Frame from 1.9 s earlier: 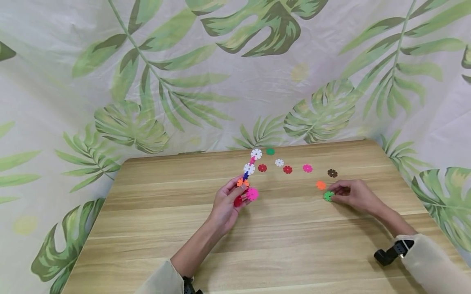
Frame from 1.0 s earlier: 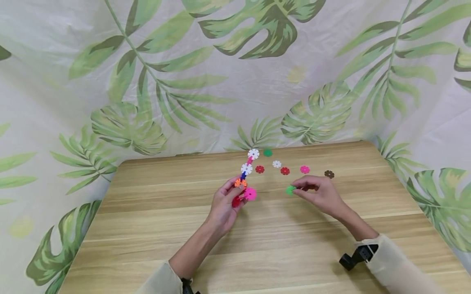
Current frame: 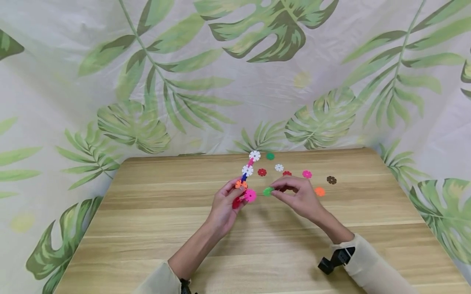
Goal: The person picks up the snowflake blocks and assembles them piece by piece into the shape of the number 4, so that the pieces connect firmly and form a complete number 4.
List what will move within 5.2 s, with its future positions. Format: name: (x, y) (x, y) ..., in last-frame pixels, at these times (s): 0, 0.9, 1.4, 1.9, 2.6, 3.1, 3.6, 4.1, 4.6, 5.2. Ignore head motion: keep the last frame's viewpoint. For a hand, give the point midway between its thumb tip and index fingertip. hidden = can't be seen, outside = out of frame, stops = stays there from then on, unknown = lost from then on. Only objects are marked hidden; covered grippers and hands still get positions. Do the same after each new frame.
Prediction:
light green snowflake block: (268, 192) (263, 192) (261, 193) (261, 195) (262, 194) (263, 194) (264, 194) (264, 194) (261, 193) (258, 192)
right hand: (261, 191) (256, 192) (256, 193) (256, 194) (256, 193) (258, 193) (258, 193) (258, 193) (274, 194) (301, 188)

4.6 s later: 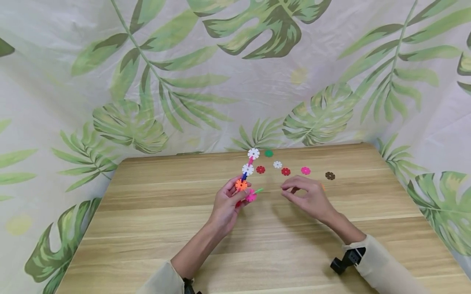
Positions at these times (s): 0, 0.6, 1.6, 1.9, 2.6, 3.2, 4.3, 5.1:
orange snowflake block: (322, 187) (322, 187) (318, 188) (318, 188) (316, 189) (305, 188) (281, 186) (268, 186)
right hand: (272, 191) (299, 185) (308, 188) (309, 188) (307, 188) (296, 186) (272, 184) (260, 184)

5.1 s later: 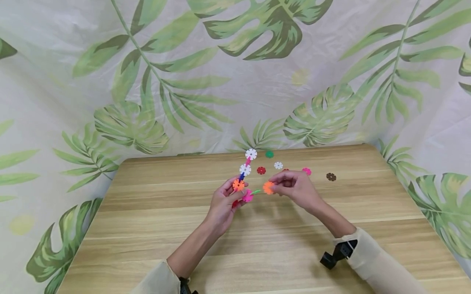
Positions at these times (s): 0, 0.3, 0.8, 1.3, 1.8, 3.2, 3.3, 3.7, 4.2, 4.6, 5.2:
orange snowflake block: (269, 188) (266, 189) (265, 190) (265, 191) (264, 191) (265, 187) (266, 187) (266, 189) (265, 190) (261, 188) (256, 187)
left hand: (235, 181) (235, 181) (236, 181) (237, 182) (237, 182) (239, 181) (239, 181) (241, 185) (244, 188) (239, 186) (234, 185)

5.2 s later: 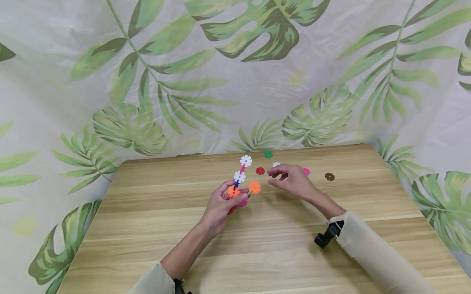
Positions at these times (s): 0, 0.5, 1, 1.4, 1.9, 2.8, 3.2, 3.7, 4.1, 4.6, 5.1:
red snowflake block: (260, 171) (260, 171) (260, 170) (260, 170) (260, 171) (260, 172) (261, 173) (260, 175) (263, 176) (265, 177) (263, 180)
right hand: (259, 177) (253, 172) (251, 170) (251, 171) (251, 170) (251, 172) (251, 173) (253, 174) (256, 174) (257, 175) (256, 178)

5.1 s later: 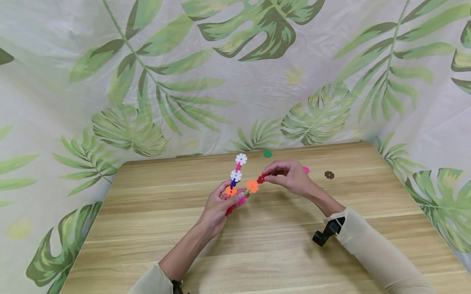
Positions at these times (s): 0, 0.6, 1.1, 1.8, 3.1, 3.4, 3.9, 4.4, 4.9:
right hand: (255, 177) (255, 178) (256, 178) (255, 181) (254, 185) (261, 178) (275, 172) (293, 171) (313, 170)

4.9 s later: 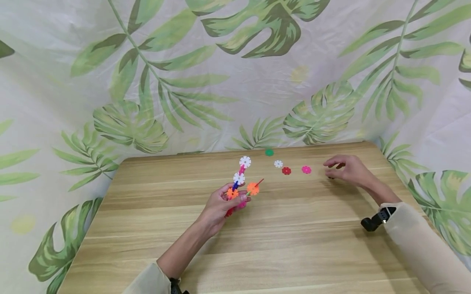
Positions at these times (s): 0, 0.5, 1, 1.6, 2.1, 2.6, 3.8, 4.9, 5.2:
brown snowflake block: (330, 175) (331, 174) (330, 174) (326, 174) (312, 175) (299, 176) (273, 174) (273, 182) (272, 182)
right hand: (315, 169) (320, 173) (320, 174) (317, 174) (303, 173) (291, 175) (264, 174) (261, 178) (261, 177)

